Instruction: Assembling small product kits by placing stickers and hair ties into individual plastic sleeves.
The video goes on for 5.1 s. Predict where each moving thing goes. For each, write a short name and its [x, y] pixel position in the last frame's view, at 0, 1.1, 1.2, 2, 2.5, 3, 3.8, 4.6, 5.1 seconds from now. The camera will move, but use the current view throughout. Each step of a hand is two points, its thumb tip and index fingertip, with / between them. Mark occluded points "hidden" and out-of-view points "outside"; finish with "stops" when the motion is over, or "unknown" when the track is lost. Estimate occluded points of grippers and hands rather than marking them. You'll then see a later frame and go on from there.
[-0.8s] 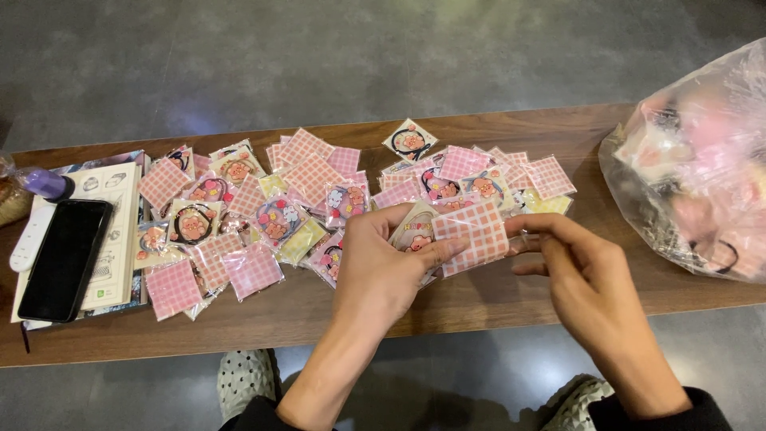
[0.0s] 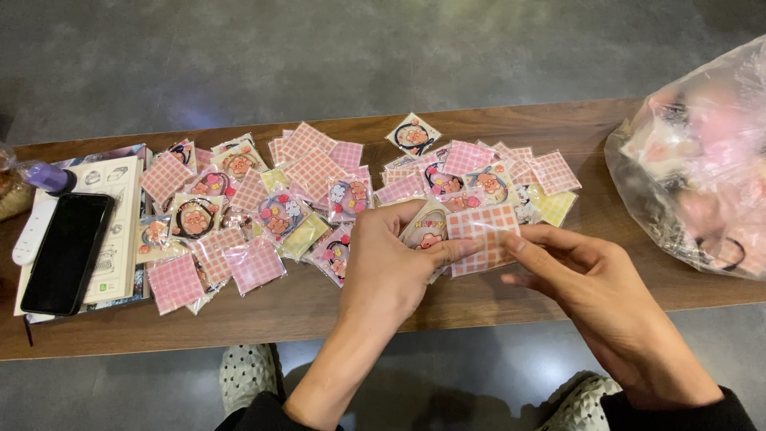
pink checkered card in clear plastic sleeve: [483, 238] [471, 227] [465, 223] [502, 241] [507, 242] [517, 249] [524, 246] [492, 239] [489, 242]
cream cartoon sticker packet: [427, 232] [415, 223] [410, 218] [444, 228] [449, 226] [460, 233] [458, 230] [437, 225] [432, 225]
black hair tie: hidden [532, 261] [538, 242] [560, 258] [565, 234] [563, 231] [579, 235] [558, 234] [555, 237]
left hand: [481, 241]/[465, 215] [470, 239]/[450, 228] [472, 234]/[451, 219] [500, 240]/[483, 238] [496, 244]/[480, 245] [506, 255]/[489, 258] [514, 247]/[491, 255] [510, 237]/[486, 232] [484, 204]/[429, 255]
right hand: [510, 241]/[488, 240] [523, 228]/[503, 227] [509, 234]/[496, 222] [559, 190]/[520, 209] [517, 211]/[515, 218] [515, 218]/[514, 211] [515, 217]/[517, 206] [513, 219]/[515, 221] [522, 219]/[516, 224]

